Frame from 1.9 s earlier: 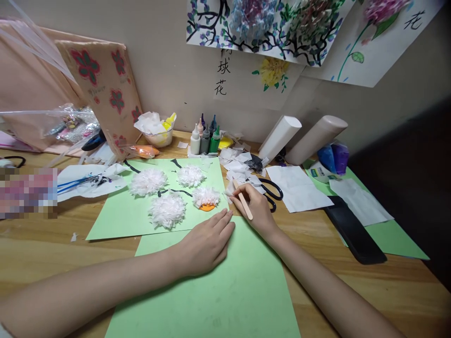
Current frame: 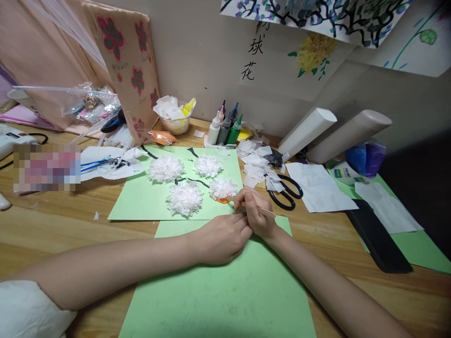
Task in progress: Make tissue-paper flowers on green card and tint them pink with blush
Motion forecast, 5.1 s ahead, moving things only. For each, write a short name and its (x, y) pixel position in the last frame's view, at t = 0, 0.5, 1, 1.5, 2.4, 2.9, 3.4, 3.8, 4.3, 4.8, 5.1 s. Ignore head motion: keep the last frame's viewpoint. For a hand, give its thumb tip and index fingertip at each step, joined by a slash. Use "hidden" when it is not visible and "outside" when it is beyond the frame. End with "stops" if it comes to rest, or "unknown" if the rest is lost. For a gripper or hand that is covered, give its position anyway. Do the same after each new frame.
wooden craft stick: (252, 207) (252, 208) (252, 207) (258, 212) (251, 210) (254, 212) (252, 204) (253, 205) (276, 190) (272, 200) (263, 197)
small white tissue square: hidden hidden hidden hidden hidden hidden hidden hidden (263, 202) (249, 206) (242, 203)
left hand: (244, 242)/(249, 234) (245, 242)/(252, 232) (244, 242)/(249, 235) (244, 242)/(250, 236) (245, 242)/(248, 234) (245, 242)/(250, 236) (245, 241)/(247, 236) (245, 242)/(247, 236) (243, 239)/(256, 226) (232, 215)/(234, 209) (229, 211)/(229, 202)
right hand: (249, 193)/(239, 211) (248, 196)/(238, 213) (247, 195)/(238, 211) (259, 199)/(244, 217) (248, 197)/(238, 212) (253, 201)/(242, 217) (247, 190)/(239, 207) (246, 193)/(239, 210) (268, 196)/(270, 193) (261, 201)/(265, 204) (248, 203)/(256, 203)

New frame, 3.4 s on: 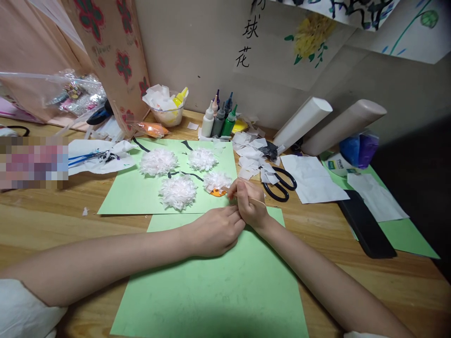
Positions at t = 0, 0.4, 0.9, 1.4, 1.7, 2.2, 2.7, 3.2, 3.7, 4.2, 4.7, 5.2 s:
wooden craft stick: (245, 196) (246, 197) (269, 182) (265, 191) (255, 189) (258, 188) (248, 194) (238, 190) (241, 189) (256, 210) (251, 202) (252, 190)
small white tissue square: hidden hidden (257, 194) (242, 198) (235, 195) (235, 195) (227, 196) (225, 191) hidden hidden hidden hidden
left hand: (238, 233)/(240, 228) (238, 234)/(241, 228) (236, 231)/(250, 218) (225, 208)/(227, 202) (223, 204)/(223, 195) (222, 188)/(217, 190) (215, 186)/(213, 189) (217, 192)/(219, 189) (220, 206)/(221, 195) (220, 204)/(219, 196) (228, 214)/(226, 212) (233, 219)/(227, 220)
right hand: (240, 183)/(232, 200) (239, 186)/(232, 203) (261, 188)/(264, 185) (254, 194)/(257, 196) (240, 195)/(249, 195) (241, 196)/(253, 195) (232, 198)/(242, 198) (230, 189)/(234, 195) (232, 189)/(235, 193) (250, 200)/(243, 216) (241, 191)/(238, 208) (244, 175)/(238, 199)

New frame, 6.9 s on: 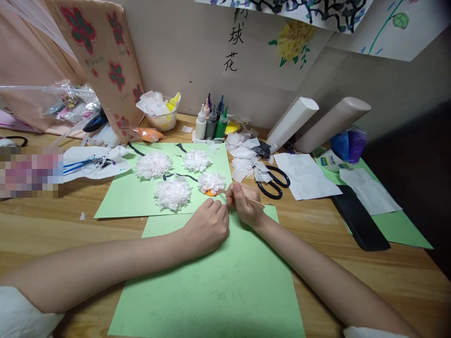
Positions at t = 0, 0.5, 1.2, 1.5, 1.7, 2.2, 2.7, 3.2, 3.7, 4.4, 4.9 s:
wooden craft stick: (242, 197) (241, 191) (252, 185) (259, 184) (232, 194) (233, 190) (234, 206) (234, 202) (236, 203) (235, 193) (248, 174)
small white tissue square: hidden hidden hidden (235, 177) (208, 195) (209, 189) (208, 188) (209, 189) hidden hidden hidden
left hand: (225, 217)/(222, 219) (226, 217)/(221, 220) (223, 217)/(231, 202) (223, 218)/(230, 205) (222, 220)/(220, 221) (218, 221)/(219, 222) (219, 222)/(220, 221) (219, 221)/(221, 221) (220, 221)/(221, 220) (222, 221)/(221, 217) (225, 223)/(234, 203)
right hand: (235, 185)/(231, 205) (233, 178)/(231, 200) (245, 180)/(244, 181) (239, 178)/(246, 179) (216, 194)/(222, 194) (221, 186)/(225, 188) (230, 197)/(226, 215) (228, 192)/(224, 210) (229, 190)/(226, 210) (227, 183)/(227, 203) (242, 170)/(241, 171)

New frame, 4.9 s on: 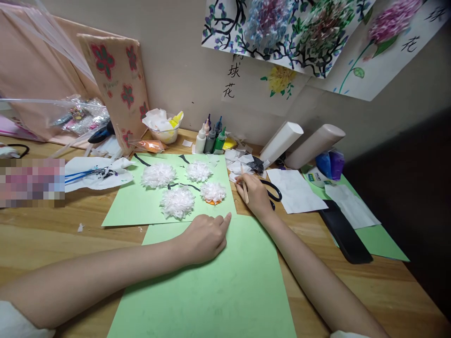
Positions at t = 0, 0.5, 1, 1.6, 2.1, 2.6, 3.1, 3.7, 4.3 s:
wooden craft stick: (245, 188) (247, 191) (255, 185) (228, 207) (244, 221) (239, 219) (238, 219) (240, 214) (239, 214)
small white tissue square: hidden (237, 179) (239, 180) (210, 199) (210, 205) (207, 208) stops
left hand: (223, 236)/(231, 216) (223, 235)/(236, 220) (223, 235)/(235, 221) (225, 238)/(223, 235) (226, 239)/(225, 234) (227, 238)/(224, 234) (225, 238)/(222, 237) (225, 238)/(227, 230) (216, 235)/(210, 218)
right hand: (239, 184)/(237, 185) (242, 186)/(239, 185) (249, 182)/(246, 182) (219, 207)/(217, 208) (244, 210)/(233, 229) (237, 210)/(230, 228) (235, 209)/(229, 228) (235, 203)/(228, 220) (236, 203)/(228, 220)

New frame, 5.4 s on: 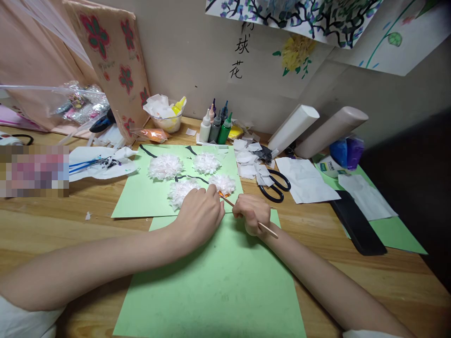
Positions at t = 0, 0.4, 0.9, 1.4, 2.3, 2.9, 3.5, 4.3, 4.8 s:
wooden craft stick: (248, 215) (245, 212) (239, 206) (239, 200) (239, 196) (250, 206) (254, 182) (241, 195) (239, 195)
small white tissue square: hidden hidden hidden hidden hidden hidden (244, 171) (217, 197) (214, 195)
left hand: (221, 201)/(214, 202) (223, 200)/(214, 203) (219, 201)/(214, 201) (218, 220)/(220, 219) (219, 220)/(221, 212) (218, 218)/(221, 209) (218, 219)/(217, 216) (225, 220)/(219, 220) (224, 223)/(222, 215)
right hand: (247, 208)/(237, 222) (241, 203)/(235, 218) (230, 197)/(228, 210) (231, 188)/(228, 204) (231, 185)/(228, 203) (241, 190)/(236, 206) (250, 176)/(248, 176) (226, 194)/(232, 193) (230, 190)/(229, 189)

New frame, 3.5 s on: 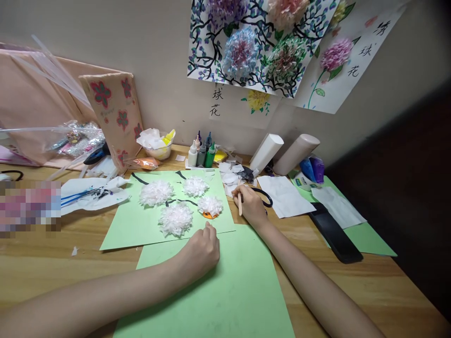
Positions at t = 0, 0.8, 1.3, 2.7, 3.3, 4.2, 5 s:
wooden craft stick: (240, 202) (227, 215) (225, 216) (229, 224) (228, 225) (230, 223) (226, 225)
small white tissue square: (230, 192) (206, 220) (203, 218) (204, 215) (205, 215) hidden hidden
left hand: (209, 242)/(208, 238) (215, 242)/(210, 242) stops
right hand: (236, 196)/(234, 196) (213, 216)/(219, 214) (217, 211)/(216, 211) (223, 215)/(218, 231) (222, 215)/(221, 233) (225, 212)/(222, 231) (219, 216)/(218, 232)

